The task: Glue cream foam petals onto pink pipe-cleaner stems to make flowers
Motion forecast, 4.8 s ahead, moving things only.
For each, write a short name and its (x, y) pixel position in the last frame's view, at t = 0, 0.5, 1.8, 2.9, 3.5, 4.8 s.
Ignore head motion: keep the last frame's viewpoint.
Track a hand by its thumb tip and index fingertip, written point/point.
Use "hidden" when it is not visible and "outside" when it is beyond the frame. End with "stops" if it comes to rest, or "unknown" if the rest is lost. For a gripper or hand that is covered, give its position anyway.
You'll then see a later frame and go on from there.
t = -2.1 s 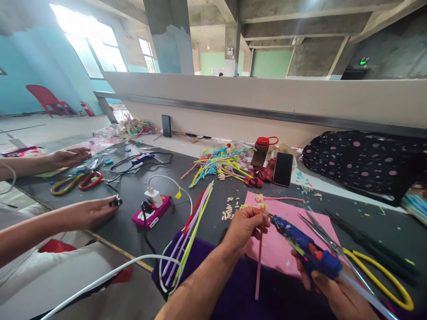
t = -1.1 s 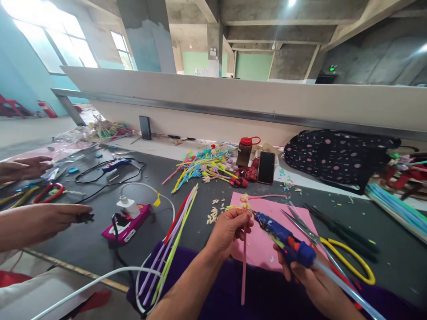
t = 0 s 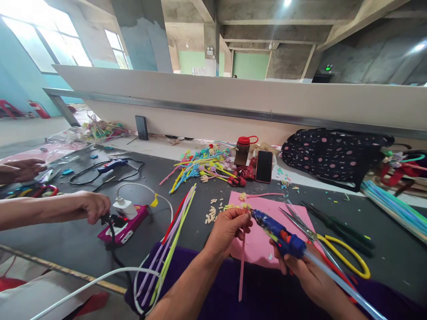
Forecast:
blue hot glue gun: (279, 235) (276, 235) (266, 241) (268, 245) stops
pink pipe-cleaner stem with cream flower: (243, 246) (243, 246) (228, 231) (220, 226) (214, 222) (251, 236)
left hand: (251, 214)/(251, 220) (251, 214)/(250, 221) (234, 200)/(232, 204) (227, 196)/(225, 201) (217, 193)/(215, 195) (264, 205)/(261, 213)
right hand: (284, 252)/(280, 265) (284, 251)/(285, 272) (271, 251)/(280, 248) (254, 216)/(253, 219) (228, 206)/(226, 208) (278, 230)/(274, 231)

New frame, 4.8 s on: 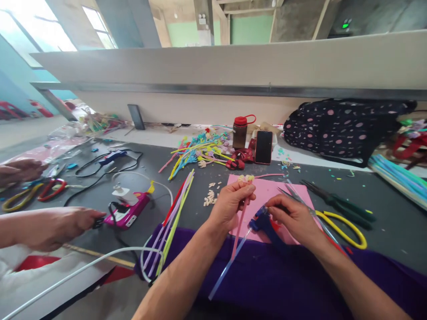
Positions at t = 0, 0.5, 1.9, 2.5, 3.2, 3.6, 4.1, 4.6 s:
pink pipe-cleaner stem with cream flower: (241, 217) (251, 226) (255, 233) (257, 226) stops
cream foam petal: (266, 208) (267, 194) (266, 199) (270, 198) stops
left hand: (254, 187)/(252, 194) (264, 193)/(263, 198) (266, 197)/(264, 206) (274, 199)/(269, 207) stops
right hand: (270, 209)/(266, 210) (271, 198)/(268, 195) (269, 199)/(269, 202) (272, 199)/(271, 199) (274, 202)/(273, 203) (277, 199)/(273, 201) (274, 202)/(273, 204) (274, 202)/(272, 200)

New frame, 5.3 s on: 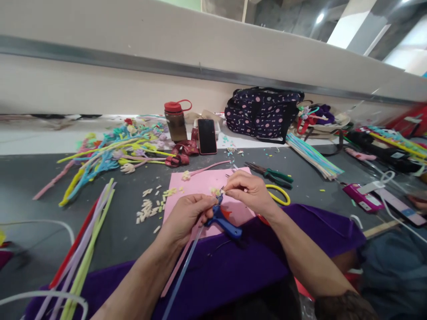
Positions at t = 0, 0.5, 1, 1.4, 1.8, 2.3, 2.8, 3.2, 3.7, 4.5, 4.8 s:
pink pipe-cleaner stem with cream flower: (192, 238) (189, 245) (188, 246) (188, 246) (188, 247) (188, 249) (187, 250) (188, 250) (187, 249) (187, 245) (188, 245)
left hand: (218, 200)/(215, 210) (223, 205)/(217, 215) (223, 206)/(218, 215) (225, 206)/(219, 218) (225, 207)/(219, 216) (223, 207)/(219, 215) (222, 208)/(220, 216) (222, 208)/(220, 216) (221, 206)/(218, 214) (222, 211)/(222, 220) (222, 211)/(220, 221)
right hand: (227, 193)/(226, 195) (230, 195)/(228, 199) (226, 201)/(224, 203) (225, 201)/(224, 203) (226, 200)/(226, 204) (226, 202)/(228, 206) (226, 201)/(230, 205) (228, 201)/(231, 206) (229, 199)/(227, 204) (232, 201)/(220, 198) (232, 203)/(219, 203)

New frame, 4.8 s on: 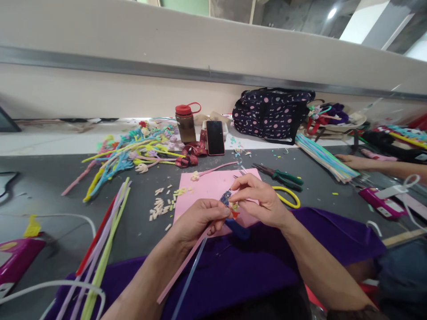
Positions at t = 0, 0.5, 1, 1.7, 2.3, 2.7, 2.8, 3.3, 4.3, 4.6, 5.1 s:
pink pipe-cleaner stem with cream flower: (199, 243) (200, 242) (200, 242) (201, 243) (202, 242) (210, 238) (210, 238) (213, 230) (196, 227) (185, 222) (179, 213)
left hand: (231, 211)/(230, 220) (231, 209)/(231, 218) (231, 209)/(231, 217) (231, 209)/(232, 218) (231, 208)/(229, 216) (227, 215)/(229, 223) (227, 218)/(229, 224) (227, 219)/(226, 224) (218, 220)/(216, 222) (209, 217)/(206, 219) (203, 206)/(199, 207)
right hand: (242, 203)/(229, 203) (242, 202)/(230, 202) (243, 201)/(230, 198) (242, 214)/(229, 199) (244, 213)/(231, 193) (250, 220)/(232, 196) (248, 225)/(232, 201) (247, 227)/(230, 204) (240, 224)/(226, 199) (230, 218)/(230, 222) (225, 225)/(224, 232)

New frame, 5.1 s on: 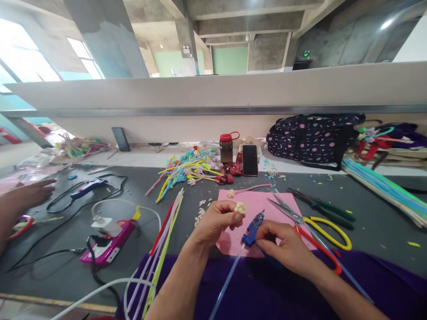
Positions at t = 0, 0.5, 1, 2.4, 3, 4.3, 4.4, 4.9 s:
pink pipe-cleaner stem with cream flower: (225, 220) (224, 216) (222, 210) (190, 213) (190, 211) (204, 214) (203, 215) (207, 217)
left hand: (244, 218)/(240, 218) (241, 212)/(239, 215) (235, 202)/(236, 206) (193, 189)/(196, 191) (196, 189)/(200, 191) (209, 190)/(211, 192) (209, 190)/(211, 192) (214, 191)/(216, 195)
right hand: (260, 242)/(260, 247) (260, 244)/(257, 248) (263, 236)/(260, 239) (209, 204)/(208, 204) (200, 204)/(200, 202) (217, 212)/(215, 211) (214, 214)/(213, 213) (225, 206)/(219, 205)

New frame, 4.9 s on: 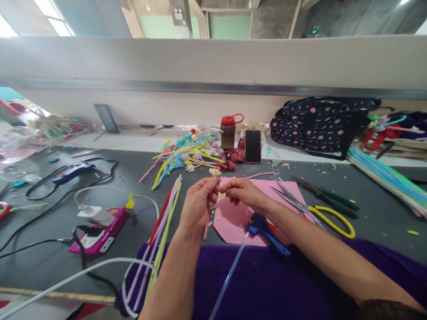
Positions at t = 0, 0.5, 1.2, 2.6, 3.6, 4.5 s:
pink pipe-cleaner stem with cream flower: (210, 207) (206, 203) (205, 204) (240, 209) (242, 209) (244, 212)
cream foam petal: hidden hidden hidden (259, 211) (254, 199) (254, 197)
left hand: (218, 179)/(219, 182) (212, 178)/(214, 180) (212, 178)/(214, 181) (249, 195)/(251, 199) (254, 197)/(253, 205) (254, 197)/(252, 204)
right hand: (228, 195)/(222, 193) (218, 205)/(215, 203) (220, 203)/(216, 204) (262, 211)/(262, 210) (258, 202)/(255, 202) (256, 201)/(257, 204)

